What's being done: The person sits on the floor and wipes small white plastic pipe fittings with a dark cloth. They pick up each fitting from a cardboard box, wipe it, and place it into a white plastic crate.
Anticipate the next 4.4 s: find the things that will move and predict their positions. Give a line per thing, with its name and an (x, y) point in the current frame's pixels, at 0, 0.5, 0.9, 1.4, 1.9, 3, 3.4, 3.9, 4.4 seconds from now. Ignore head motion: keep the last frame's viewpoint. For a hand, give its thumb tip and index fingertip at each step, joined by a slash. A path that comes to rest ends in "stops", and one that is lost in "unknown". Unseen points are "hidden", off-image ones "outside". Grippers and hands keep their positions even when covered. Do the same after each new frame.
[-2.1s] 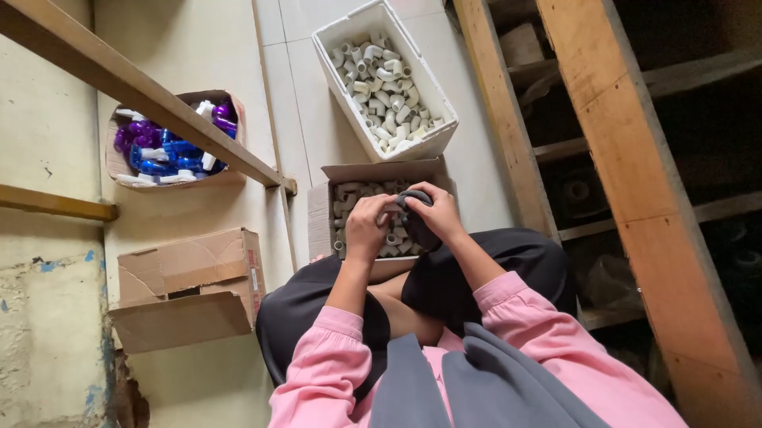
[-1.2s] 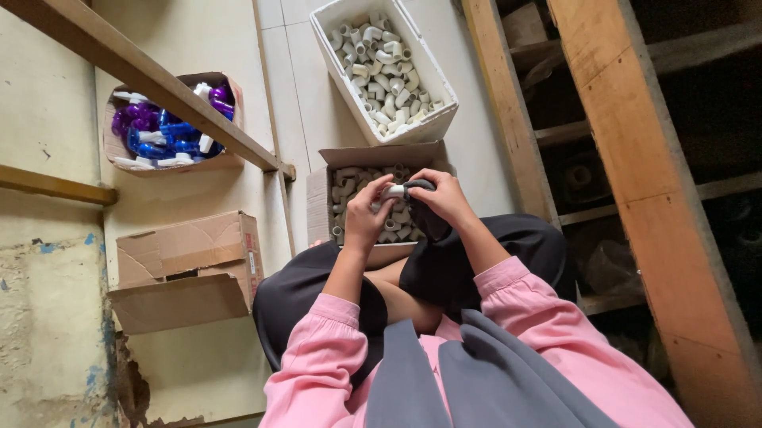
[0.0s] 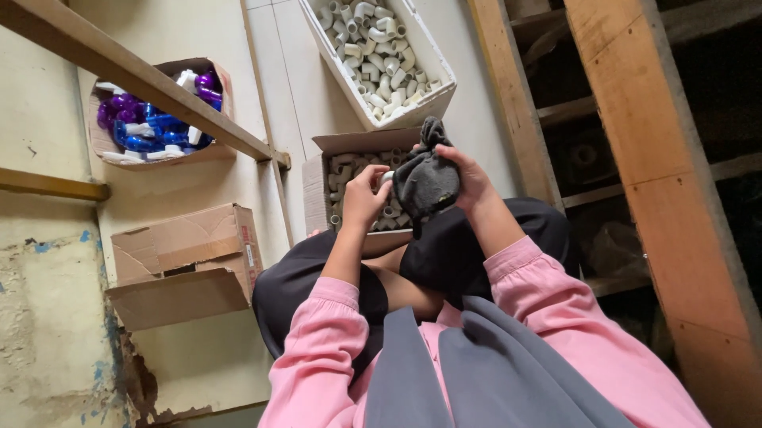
dark grey cloth: (425, 178) (415, 173) (424, 159) (424, 157) (419, 161) (403, 189) (419, 180) (413, 184) (387, 159)
white plastic elbow fitting: hidden hidden hidden hidden hidden (380, 166) (406, 171) (397, 167) (377, 178)
left hand: (390, 185)/(387, 170) (376, 141)/(369, 120) (399, 108)/(412, 86) (402, 88)/(404, 86) (392, 96)/(395, 89) (369, 158)/(367, 150) (419, 181)/(400, 162) (411, 170)/(390, 178) (369, 160)/(385, 181)
right hand: (435, 145)/(418, 148) (430, 146)/(413, 157) (444, 136)/(436, 131) (438, 130)/(421, 141) (436, 131)/(417, 143) (388, 185)/(390, 168) (406, 157)/(411, 151) (402, 156)/(406, 157) (385, 168)/(380, 139)

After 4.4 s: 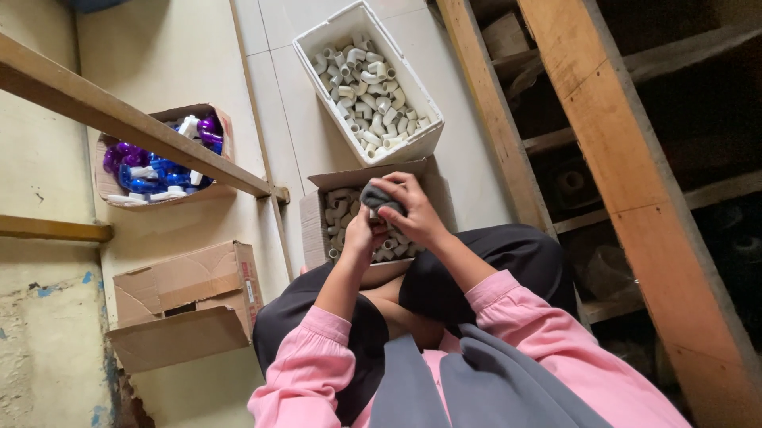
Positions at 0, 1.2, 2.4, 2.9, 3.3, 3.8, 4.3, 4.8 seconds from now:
dark grey cloth: (381, 200) (383, 209) (403, 210) (405, 214) (409, 215) (406, 222) (405, 208) (404, 200)
white plastic elbow fitting: (373, 215) (375, 218) (385, 206) (392, 208) (397, 207) (388, 206) (368, 203) (393, 206)
left hand: (364, 198)/(381, 217) (371, 206)/(381, 220) (389, 214)/(390, 219) (394, 213)/(392, 212) (398, 215)/(390, 202) (393, 211)/(383, 198) (380, 204)/(370, 190) (402, 213)/(403, 206)
right hand: (379, 209)/(373, 181) (375, 210)/(373, 199) (392, 189)/(391, 181) (395, 187)/(397, 181) (400, 186)/(406, 183) (394, 191)/(398, 186) (417, 172)/(410, 172) (401, 184)/(396, 179)

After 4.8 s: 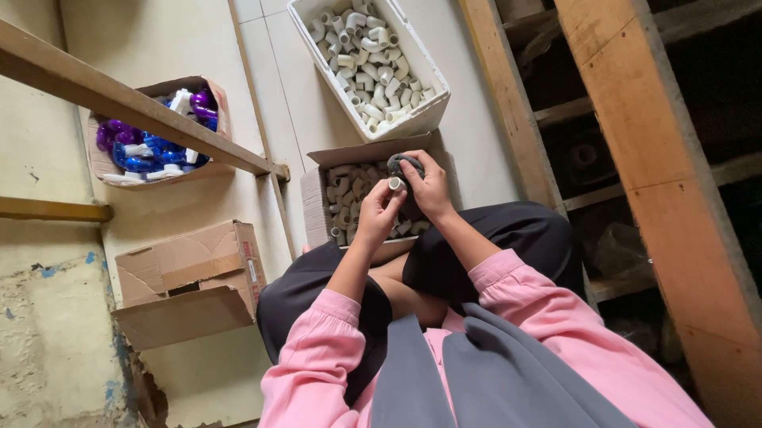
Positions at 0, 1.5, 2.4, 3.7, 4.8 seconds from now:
dark grey cloth: (407, 178) (417, 209) (424, 220) (400, 174) (386, 183)
white plastic elbow fitting: (395, 184) (397, 192) (398, 205) (388, 184) (373, 184)
left hand: (405, 192)/(406, 184) (388, 186)/(393, 188) (391, 187)/(390, 194) (394, 191)/(387, 180) (379, 183)/(378, 180)
right hand: (404, 161)/(399, 155) (402, 188)/(398, 176) (399, 206)/(397, 196) (391, 171)/(391, 157) (377, 182)/(374, 171)

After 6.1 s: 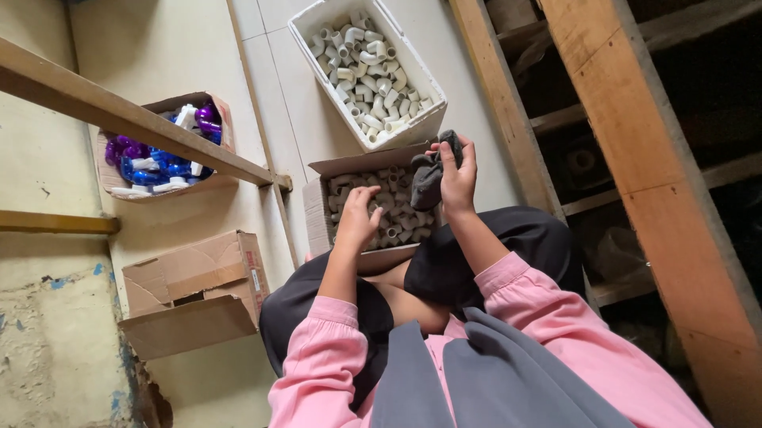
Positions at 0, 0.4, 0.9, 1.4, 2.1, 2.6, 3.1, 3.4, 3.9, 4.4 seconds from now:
dark grey cloth: (431, 174) (423, 182) (423, 187) (419, 184) (389, 226) (417, 214) (391, 208) (394, 198) (416, 204) (384, 196)
white plastic elbow fitting: hidden hidden hidden (397, 86) (401, 154) (404, 211) (390, 207) (383, 204) stops
left hand: (380, 208)/(378, 188) (392, 136)/(390, 119) (414, 122)/(401, 91) (402, 95)/(393, 86) (382, 214)/(382, 224) (419, 222)/(404, 218) (391, 212)/(387, 225) (390, 208)/(395, 216) (387, 205)/(380, 204) (387, 209)/(392, 207)
right hand: (446, 143)/(447, 138) (436, 159)/(454, 163) (432, 160)/(441, 158) (435, 157)/(434, 156) (387, 216)/(374, 201) (409, 204)/(406, 186) (384, 216)/(381, 197) (390, 200)/(384, 185) (418, 174)/(413, 169) (385, 205)/(376, 186)

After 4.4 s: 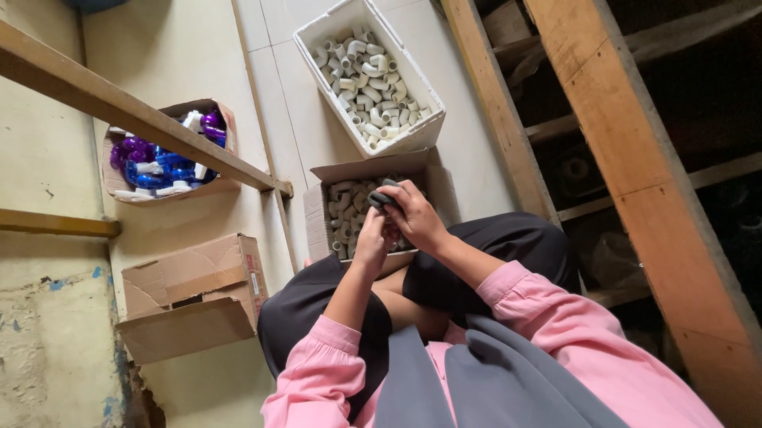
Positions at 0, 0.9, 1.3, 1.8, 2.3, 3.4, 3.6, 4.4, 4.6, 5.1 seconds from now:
dark grey cloth: (385, 197) (416, 212) (410, 193) (415, 232) (407, 216) (430, 203) (430, 200) (418, 191) (400, 216) (386, 226)
white plastic elbow fitting: hidden hidden hidden hidden hidden hidden (382, 111) (392, 176) (394, 207) hidden
left hand: (387, 211)/(392, 209) (374, 204)/(364, 189) (378, 207)/(373, 192) (391, 207)/(383, 190) (381, 206)/(374, 208) (393, 134)/(397, 118) (395, 135)/(391, 128) (388, 181)/(382, 167) (395, 207)/(395, 199) (373, 210)/(380, 218)
right hand: (386, 206)/(377, 187) (410, 187)/(406, 176) (402, 202)/(395, 192) (410, 189)/(403, 186) (397, 205)/(394, 192) (427, 189)/(428, 176) (423, 189)/(421, 172) (424, 179)/(420, 158) (400, 195)/(392, 179) (377, 229)/(374, 213)

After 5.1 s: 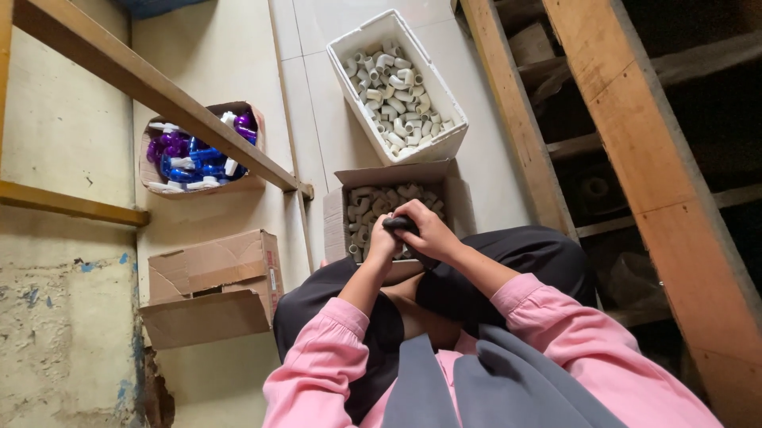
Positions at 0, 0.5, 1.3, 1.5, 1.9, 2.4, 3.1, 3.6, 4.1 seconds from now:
dark grey cloth: (404, 228) (424, 220) (428, 227) (429, 198) (421, 208) (426, 202) (436, 216) (429, 219) (422, 213)
white plastic elbow fitting: hidden hidden (419, 204) (411, 204) (410, 209) (398, 197) (404, 197) (405, 194) (403, 216)
left hand: (390, 213)/(397, 222) (417, 208)/(416, 224) (421, 211)/(410, 219) (417, 208)/(403, 219) (421, 214)/(407, 218) (396, 207)/(396, 199) (402, 203)/(398, 185) (398, 199)/(394, 185) (400, 209)/(399, 209)
right hand: (394, 230)/(392, 215) (415, 199)/(422, 193) (430, 189)/(428, 196) (433, 180)/(432, 175) (417, 190)/(419, 187) (445, 178)/(438, 171) (429, 193)/(427, 182) (418, 204)/(415, 193) (416, 218)/(415, 203)

